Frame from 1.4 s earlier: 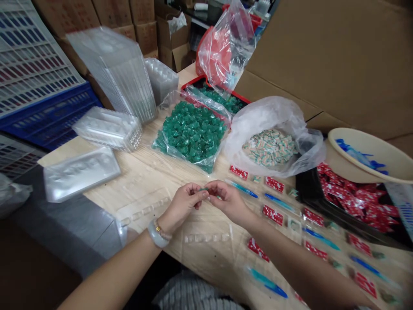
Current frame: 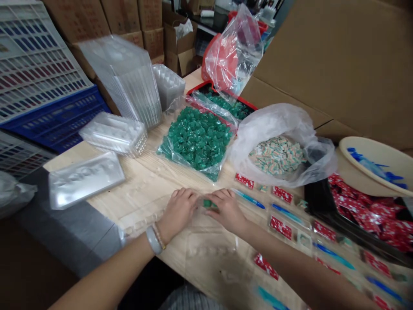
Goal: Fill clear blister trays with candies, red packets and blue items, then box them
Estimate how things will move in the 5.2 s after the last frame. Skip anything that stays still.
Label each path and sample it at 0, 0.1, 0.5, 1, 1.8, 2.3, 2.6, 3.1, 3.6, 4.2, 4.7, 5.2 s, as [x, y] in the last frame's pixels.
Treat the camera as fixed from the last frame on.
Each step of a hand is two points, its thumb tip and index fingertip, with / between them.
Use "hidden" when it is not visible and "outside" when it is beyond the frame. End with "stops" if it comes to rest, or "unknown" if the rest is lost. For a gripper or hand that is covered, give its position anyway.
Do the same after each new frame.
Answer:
green wrapped candy: hidden hidden hidden [206, 138] [207, 189] [198, 203] stops
green wrapped candy: hidden hidden hidden hidden hidden hidden hidden hidden hidden [198, 165] [197, 180] [200, 181]
left hand: [197, 204]/[201, 198] [201, 190]/[204, 181] [202, 155]/[202, 153] [203, 138]/[205, 133] [206, 188]/[205, 190] [194, 214]/[194, 221] [192, 212]/[194, 219] [201, 166]/[199, 171] [218, 81]/[216, 77] [199, 167]/[200, 163] [196, 179]/[194, 183] [198, 181]/[203, 178]
right hand: [208, 208]/[206, 195] [215, 195]/[214, 181] [205, 144]/[198, 141] [214, 137]/[212, 139] [207, 191]/[201, 187] [202, 206]/[197, 201] [200, 206]/[197, 202] [201, 198]/[200, 184] [199, 147]/[195, 146] [204, 165]/[199, 161] [199, 181]/[199, 177] [204, 179]/[204, 180]

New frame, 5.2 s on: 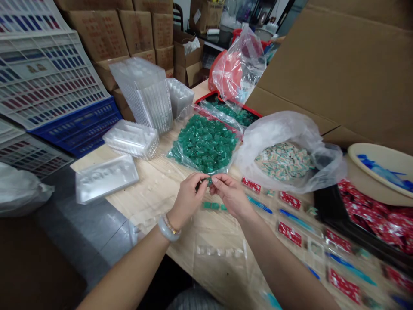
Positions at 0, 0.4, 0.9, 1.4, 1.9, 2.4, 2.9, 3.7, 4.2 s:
green wrapped candy: [210, 182] [211, 183] [209, 184] [211, 207] [206, 204] [211, 200] [201, 201] [201, 195] [203, 195]
left hand: [207, 181]/[212, 179] [207, 185]/[214, 175] [205, 182]/[211, 181] [185, 204]/[190, 200] [202, 204]/[206, 197] [199, 209]/[198, 214] [190, 220]/[196, 224] [199, 216]/[203, 220] [189, 189]/[197, 193]
right hand: [213, 179]/[213, 181] [215, 181]/[217, 186] [210, 189]/[211, 183] [203, 206]/[202, 205] [207, 204]/[206, 200] [214, 197]/[211, 197] [199, 205]/[198, 201] [199, 198]/[200, 191] [206, 191]/[203, 182]

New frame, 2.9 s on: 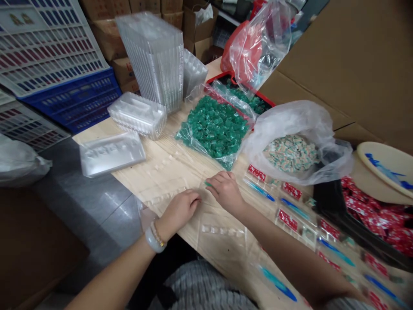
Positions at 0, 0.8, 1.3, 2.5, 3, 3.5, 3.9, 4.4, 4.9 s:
green wrapped candy: hidden hidden [196, 184] hidden [221, 171] [223, 186] [235, 192] [234, 186] [261, 201]
left hand: [198, 201]/[203, 205] [206, 197]/[210, 202] [200, 171]/[206, 175] [221, 138]/[223, 133] [226, 171]/[223, 173] [224, 186]/[227, 183] [237, 197]/[243, 188] [233, 186]/[243, 182] [223, 145]/[220, 142]
right hand: [207, 187]/[206, 184] [207, 181]/[207, 175] [216, 173]/[213, 165] [241, 118]/[233, 116] [224, 174]/[220, 176] [228, 190]/[225, 189] [240, 196]/[236, 192] [244, 183]/[243, 183] [267, 207]/[266, 205]

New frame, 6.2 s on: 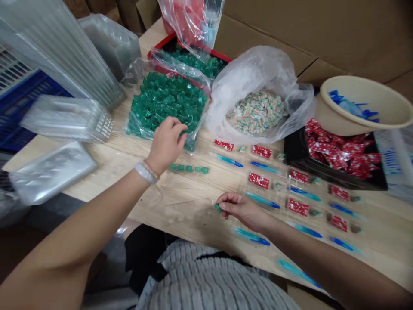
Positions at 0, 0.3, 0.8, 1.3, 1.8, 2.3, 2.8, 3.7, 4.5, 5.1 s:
green wrapped candy: [218, 208] [212, 212] [209, 212] [212, 206] stops
green wrapped candy: hidden hidden hidden hidden hidden [183, 133] [208, 171] [202, 211] stops
green wrapped candy: hidden hidden hidden hidden hidden hidden [176, 185] [186, 210] [187, 200] [193, 198]
left hand: [188, 139]/[190, 135] [201, 224]/[205, 221] [202, 220]/[204, 219] [177, 165]/[182, 159] [158, 112]/[158, 110] [175, 133]/[176, 132] [188, 178]/[185, 174] [185, 207]/[190, 205] [192, 205]/[186, 199] [190, 200]/[190, 199]
right hand: [220, 207]/[219, 205] [214, 213]/[212, 212] [213, 215]/[207, 213] [220, 184]/[216, 173] [177, 117]/[173, 115] [187, 131]/[186, 125] [210, 175]/[211, 171] [202, 216]/[197, 211] [188, 202]/[193, 201] [191, 196]/[196, 199]

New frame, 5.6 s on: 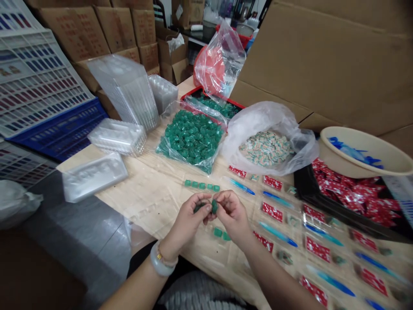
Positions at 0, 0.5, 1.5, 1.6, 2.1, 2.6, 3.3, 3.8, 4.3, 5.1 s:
green wrapped candy: [214, 206] [211, 206] [213, 216] [215, 213] [203, 215] [216, 225] [209, 228] stops
green wrapped candy: [198, 208] [197, 212] [194, 222] [194, 223] [189, 233] [186, 237] [198, 219] [211, 166] [207, 163] [208, 166]
left hand: [213, 204]/[212, 204] [210, 206]/[207, 214] [213, 222]/[208, 229] [215, 223]/[208, 229] [202, 214]/[199, 219] [196, 223]/[194, 219] [200, 218]/[199, 213] [206, 138]/[209, 135] [207, 165]/[209, 161] [205, 164]/[207, 165]
right hand: [214, 203]/[218, 204] [214, 206]/[215, 201] [217, 217]/[214, 220] [215, 212]/[217, 215] [218, 220]/[215, 213] [215, 230]/[213, 228] [202, 221]/[202, 222] [214, 160]/[217, 163] [208, 162]/[210, 163] [210, 168]/[212, 168]

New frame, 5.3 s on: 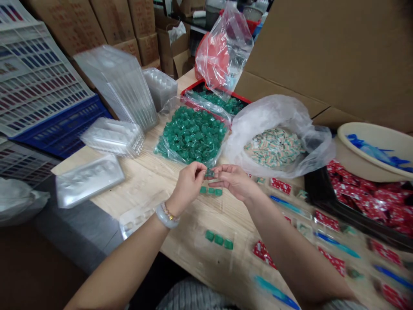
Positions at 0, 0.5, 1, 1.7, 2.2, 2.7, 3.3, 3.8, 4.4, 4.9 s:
green wrapped candy: [210, 174] [209, 171] [209, 216] [201, 234] [193, 232] stops
green wrapped candy: hidden hidden hidden hidden hidden [166, 250] [180, 250] [183, 241] [183, 242] [188, 222]
left hand: [206, 172]/[209, 170] [212, 174]/[210, 177] [194, 149]/[189, 148] [192, 153]/[195, 153] [189, 144]/[191, 141] [169, 259]/[174, 243] [184, 248]/[186, 239] [179, 243]/[189, 233] [180, 237]/[181, 241] [164, 247]/[165, 257]
right hand: [214, 175]/[216, 175] [210, 177]/[212, 171] [212, 219]/[213, 222] [202, 239]/[207, 238] [196, 236]/[199, 235] [193, 230]/[193, 230] [192, 237]/[189, 226] [182, 244]/[184, 240] [184, 243]/[184, 235] [191, 224]/[188, 218]

